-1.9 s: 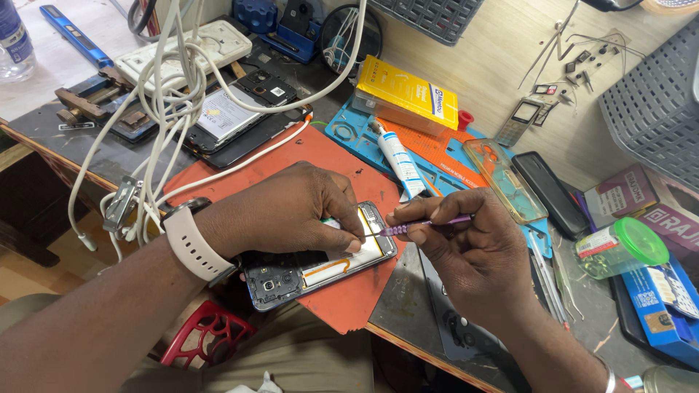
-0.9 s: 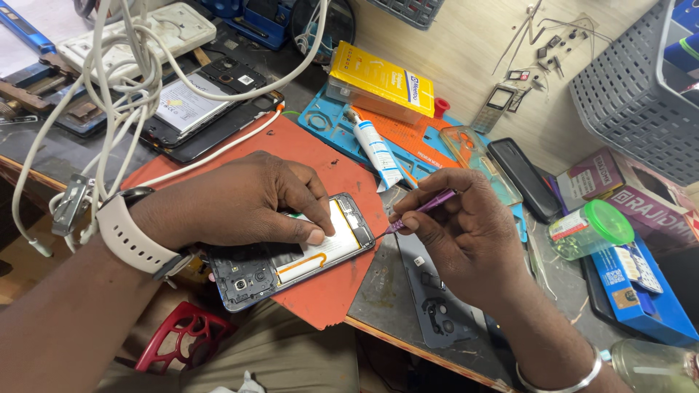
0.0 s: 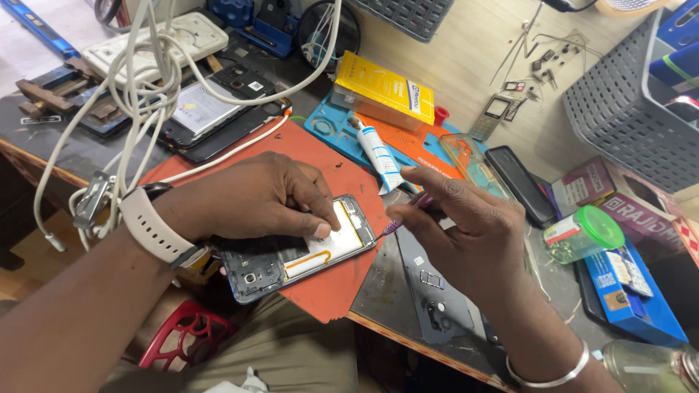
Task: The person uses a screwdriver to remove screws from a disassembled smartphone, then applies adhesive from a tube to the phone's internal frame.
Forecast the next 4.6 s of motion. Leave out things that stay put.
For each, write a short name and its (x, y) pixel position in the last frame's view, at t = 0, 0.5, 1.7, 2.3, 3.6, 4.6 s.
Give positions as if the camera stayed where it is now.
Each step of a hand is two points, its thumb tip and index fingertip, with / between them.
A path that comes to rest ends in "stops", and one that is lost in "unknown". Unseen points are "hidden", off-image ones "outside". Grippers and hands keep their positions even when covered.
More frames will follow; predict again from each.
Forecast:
purple precision screwdriver: (408, 212) (408, 214) (405, 212) (405, 212) (438, 191) (412, 212)
opened smartphone with white battery: (299, 250) (298, 250) (296, 248) (297, 249) (308, 246) (321, 211)
left hand: (323, 240)/(333, 232) (322, 202)/(332, 204) (319, 207)/(328, 202) (321, 219)/(311, 211) (319, 277)/(316, 197) (313, 290)/(299, 235)
right hand: (395, 209)/(408, 169) (398, 210)/(410, 174) (395, 215)/(401, 184) (394, 230)/(402, 178) (429, 197)/(462, 180) (402, 227)/(437, 169)

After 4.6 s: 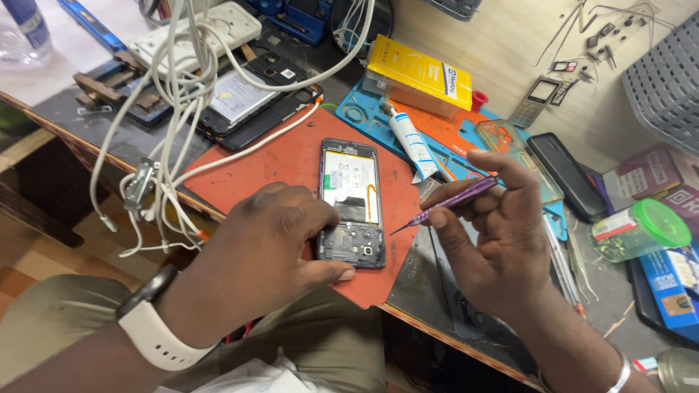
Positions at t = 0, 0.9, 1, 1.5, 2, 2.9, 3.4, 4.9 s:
purple precision screwdriver: (446, 204) (418, 216) (420, 222) (418, 227) (412, 223) (413, 223) (410, 320) (554, 199)
opened smartphone with white battery: (351, 203) (352, 205) (352, 207) (351, 207) (351, 207) (355, 210) (326, 313) (332, 203)
left hand: (343, 281)/(329, 226) (341, 285)/(337, 226) (340, 287)/(336, 227) (338, 284)/(334, 225) (339, 286)/(334, 226) (341, 291)/(332, 235) (327, 300)/(331, 273) (349, 257)/(342, 260)
right hand: (435, 219)/(473, 159) (420, 223)/(423, 178) (409, 216)/(425, 181) (408, 223)/(413, 192) (410, 227)/(410, 192) (404, 243)/(408, 192) (384, 319)/(397, 278) (537, 203)/(580, 144)

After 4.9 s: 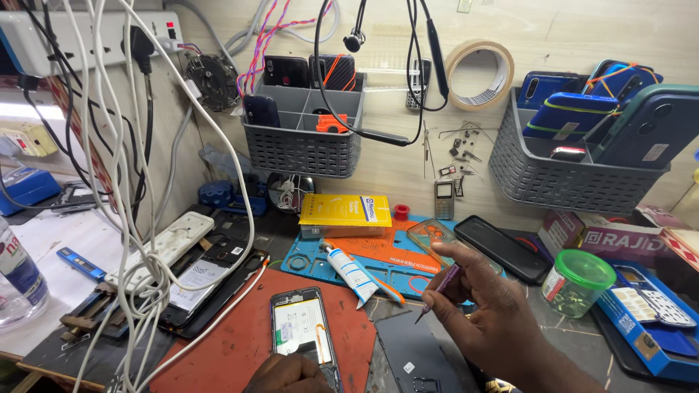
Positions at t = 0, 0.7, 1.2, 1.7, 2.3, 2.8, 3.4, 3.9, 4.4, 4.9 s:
purple precision screwdriver: (439, 291) (452, 296) (472, 315) (453, 318) (451, 325) (441, 340) (434, 351) (375, 310) (362, 304) (359, 310)
opened smartphone with white battery: (304, 341) (310, 347) (313, 351) (310, 345) (313, 352) (313, 342) (316, 342) (307, 346) (310, 340) (313, 338)
left hand: (328, 389)/outside (323, 386)/(322, 383) outside (298, 388)/(294, 369) outside/(280, 381) outside/(284, 382) outside/(287, 382) outside/(306, 369) (316, 374)/(309, 354) (318, 357)/(312, 356)
right hand: (430, 298)/(437, 248) (441, 305)/(442, 254) (465, 327)/(455, 285) (446, 333)/(432, 292) (448, 341)/(438, 306) (443, 352)/(427, 317) (435, 368)/(422, 334) (369, 320)/(375, 294) (359, 305)/(366, 282) (356, 311)/(365, 286)

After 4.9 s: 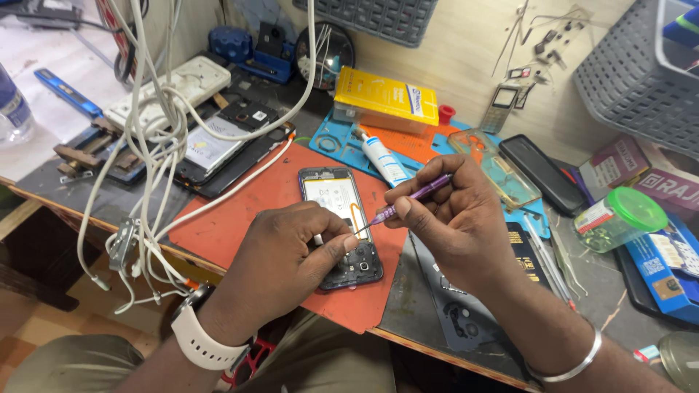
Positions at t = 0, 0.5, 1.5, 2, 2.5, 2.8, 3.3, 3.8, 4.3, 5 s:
purple precision screwdriver: (407, 202) (405, 211) (433, 212) (421, 227) (417, 235) (414, 241) (403, 246) (399, 247) (402, 247) (396, 233)
left hand: (352, 243)/(342, 240) (350, 250)/(342, 246) (351, 277)/(340, 255) (349, 280)/(350, 253) (351, 277)/(350, 250) (350, 278)/(347, 250) (349, 278)/(346, 250) (355, 271)/(353, 250) stops
right hand: (405, 202)/(419, 178) (401, 217)/(413, 196) (424, 226)/(446, 174) (413, 238)/(424, 198) (397, 251)/(401, 199) (395, 245)/(395, 210) (396, 233)/(395, 206) (400, 242)/(394, 220) (394, 242)/(387, 205) (389, 247)/(383, 190)

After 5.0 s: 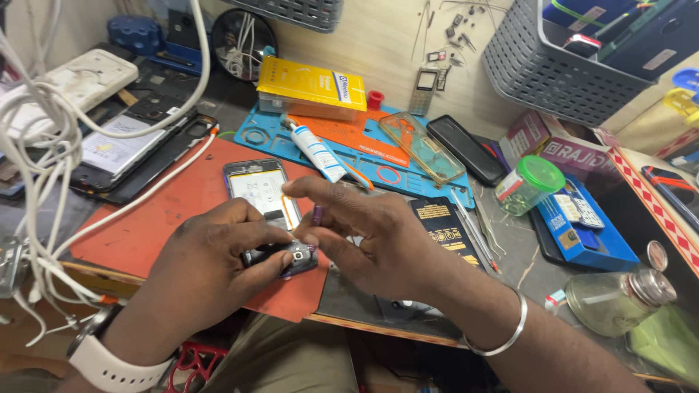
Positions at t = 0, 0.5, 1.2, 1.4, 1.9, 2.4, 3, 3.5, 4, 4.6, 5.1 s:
purple precision screwdriver: (317, 216) (439, 166) (404, 211) (408, 211) (385, 163) (364, 172) (340, 213) (331, 214) (344, 175) (325, 201) (325, 203)
grey phone back cover: (400, 300) (400, 300) (402, 245) (405, 245) (394, 281) stops
left hand: (289, 261)/(286, 240) (282, 253)/(280, 236) (288, 262)/(283, 245) (286, 261)/(281, 242) (282, 266)/(276, 251) (280, 266)/(277, 249) (275, 260)/(275, 235) (280, 253)/(281, 240) (258, 232)/(263, 224) (269, 242)/(265, 232) (270, 245)/(269, 233)
right hand: (312, 231)/(298, 174) (411, 182)/(415, 178) (380, 264)/(417, 209) (389, 266)/(413, 200) (373, 167)/(380, 169) (363, 173)/(367, 165) (353, 216)/(354, 199) (344, 220)/(349, 202) (347, 182)/(359, 145) (329, 208)/(341, 177) (331, 209)/(342, 179)

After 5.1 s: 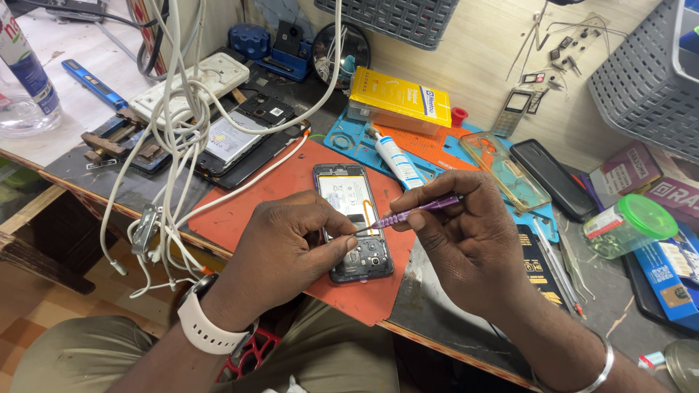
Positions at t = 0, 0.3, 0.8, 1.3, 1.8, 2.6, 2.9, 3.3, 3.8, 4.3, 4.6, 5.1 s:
purple precision screwdriver: (411, 214) (411, 215) (412, 216) (424, 210) (415, 211) (396, 212) (388, 226) (402, 213) (405, 227) (398, 234) (396, 232) (413, 214)
left hand: (350, 246)/(350, 234) (351, 245)/(351, 233) (352, 250)/(350, 229) (350, 253)/(349, 231) (352, 254)/(348, 232) (346, 250)/(345, 232) (344, 247)/(342, 234) (339, 233)/(341, 225) stops
right hand: (416, 221)/(431, 193) (414, 222)/(430, 195) (414, 225)/(434, 193) (420, 212)/(431, 181) (410, 214)/(418, 186) (389, 206)/(383, 167) (382, 218)/(378, 180) (392, 218)/(405, 164) (388, 243)/(393, 233) (392, 243)/(392, 237) (391, 241)/(392, 234) (399, 225)/(403, 217)

